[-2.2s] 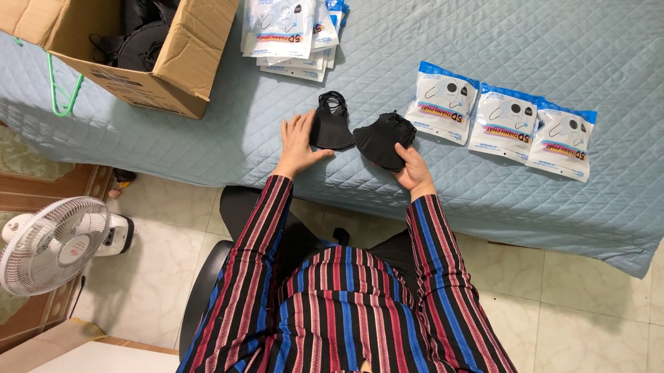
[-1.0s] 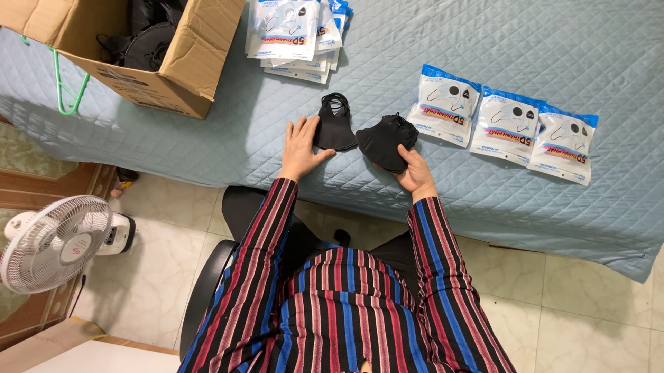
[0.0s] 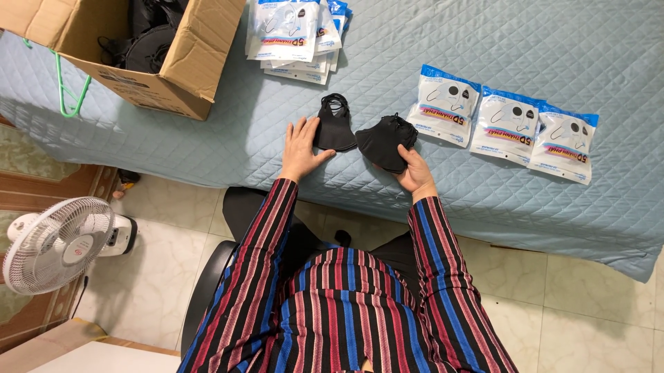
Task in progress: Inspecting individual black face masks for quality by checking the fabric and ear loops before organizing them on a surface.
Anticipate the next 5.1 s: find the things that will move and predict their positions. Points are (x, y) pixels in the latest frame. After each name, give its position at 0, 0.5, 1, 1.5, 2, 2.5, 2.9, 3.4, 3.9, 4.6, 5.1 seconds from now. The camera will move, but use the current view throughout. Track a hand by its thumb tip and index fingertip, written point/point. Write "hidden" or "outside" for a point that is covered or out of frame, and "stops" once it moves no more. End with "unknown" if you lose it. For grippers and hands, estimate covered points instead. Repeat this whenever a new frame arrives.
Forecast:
black face mask: hidden hidden hidden hidden hidden hidden hidden hidden (382, 140) (383, 138) (345, 113)
left hand: (337, 153)/(320, 117) (337, 153)/(320, 118) (337, 153)/(320, 118) (337, 153)/(320, 118) (337, 153)/(320, 118) (336, 144)/(314, 111) (368, 149)/(355, 125) (366, 149)/(356, 128) (363, 155)/(354, 140) (358, 144)/(359, 134) (318, 115)/(320, 108)

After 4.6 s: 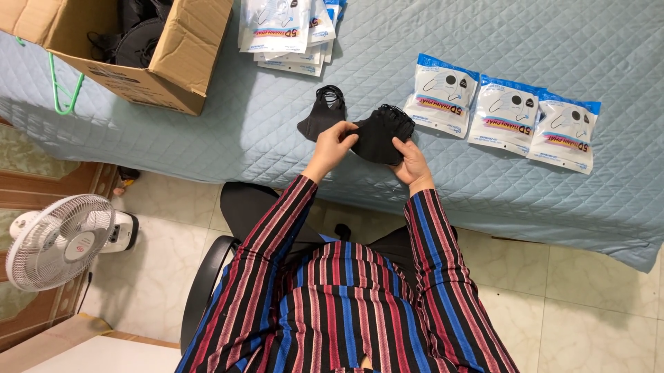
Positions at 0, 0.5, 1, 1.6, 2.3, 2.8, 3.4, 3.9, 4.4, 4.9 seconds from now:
black face mask: (380, 130) (341, 104) (328, 117) stops
left hand: (356, 136)/(357, 127) (315, 107)/(316, 100) (307, 121)/(308, 114) (310, 124)/(307, 117) (332, 149)/(311, 102) (331, 146)/(312, 104) (332, 146)/(313, 106) (333, 131)/(311, 100) (363, 140)/(352, 117) (357, 134)/(356, 130)

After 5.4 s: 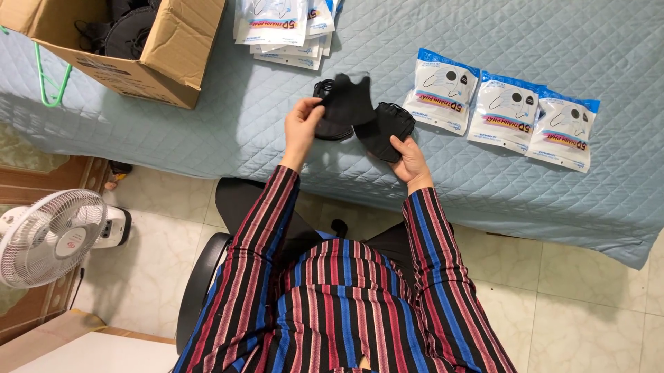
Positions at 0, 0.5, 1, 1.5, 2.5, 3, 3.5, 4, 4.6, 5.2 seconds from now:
black face mask: (348, 102) (324, 111) (323, 112) (323, 111) (323, 111) (323, 111) (323, 111) (323, 111) hidden hidden
black face mask: hidden hidden hidden hidden hidden hidden hidden (366, 120) (324, 108) (321, 111)
left hand: (322, 107)/(321, 99) (303, 115)/(302, 107) (304, 118)/(303, 108) (321, 130)/(305, 103) (329, 142)/(305, 100) (349, 132)/(336, 103) (363, 138)/(354, 112) (346, 120)/(347, 112) (303, 116)/(300, 110) (303, 123)/(299, 112)

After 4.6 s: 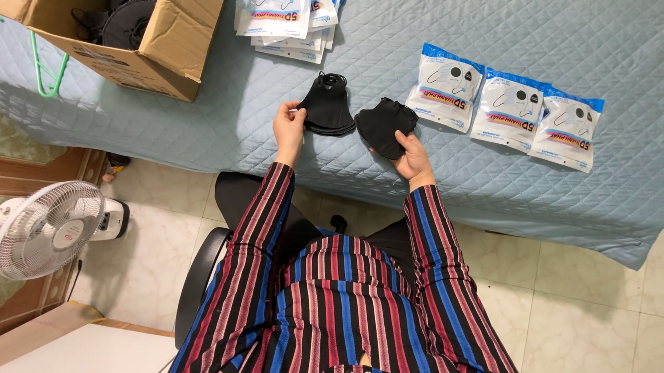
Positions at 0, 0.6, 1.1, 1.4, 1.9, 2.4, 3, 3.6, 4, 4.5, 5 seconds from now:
black face mask: hidden hidden hidden hidden hidden hidden hidden hidden (385, 123) (375, 120) (327, 102)
left hand: (304, 111)/(301, 105) (304, 118)/(300, 107) (303, 117)/(294, 105) (331, 111)/(324, 86) (347, 119)/(336, 93) (347, 112)/(343, 95) (367, 133)/(360, 109) (366, 133)/(362, 109) (363, 131)/(363, 123) (349, 119)/(352, 107) (303, 108)/(304, 96)

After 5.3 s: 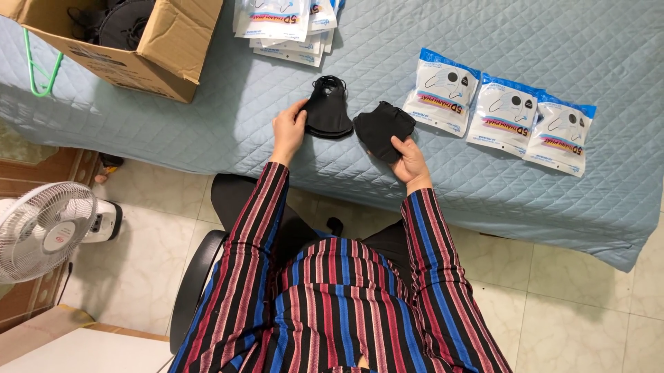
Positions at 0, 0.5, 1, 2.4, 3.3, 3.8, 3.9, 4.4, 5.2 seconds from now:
left hand: (304, 111)/(307, 98) (326, 126)/(302, 89) (331, 141)/(309, 93) (327, 128)/(302, 92) (369, 141)/(362, 110) (367, 140)/(362, 114) (367, 140)/(362, 114) (366, 139)/(364, 116) (358, 132)/(356, 124)

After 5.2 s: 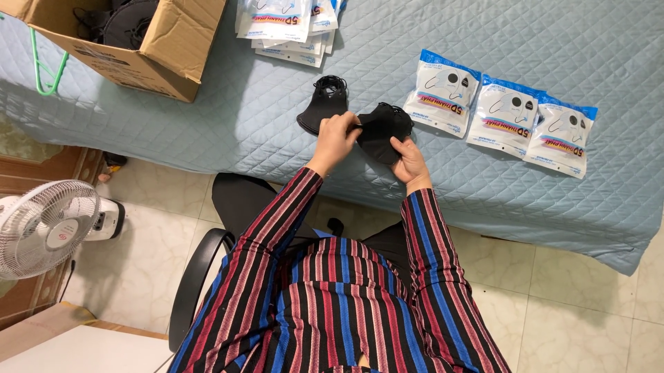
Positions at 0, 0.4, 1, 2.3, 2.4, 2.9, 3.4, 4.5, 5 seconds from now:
black face mask: (382, 124) (357, 106) (328, 105) stops
left hand: (360, 132)/(357, 124) (334, 111)/(334, 100) (308, 114)/(304, 101) (351, 121)/(340, 94) (351, 121)/(340, 94) (351, 122)/(341, 94) (351, 121)/(340, 95) (367, 136)/(361, 112) (365, 133)/(357, 114)

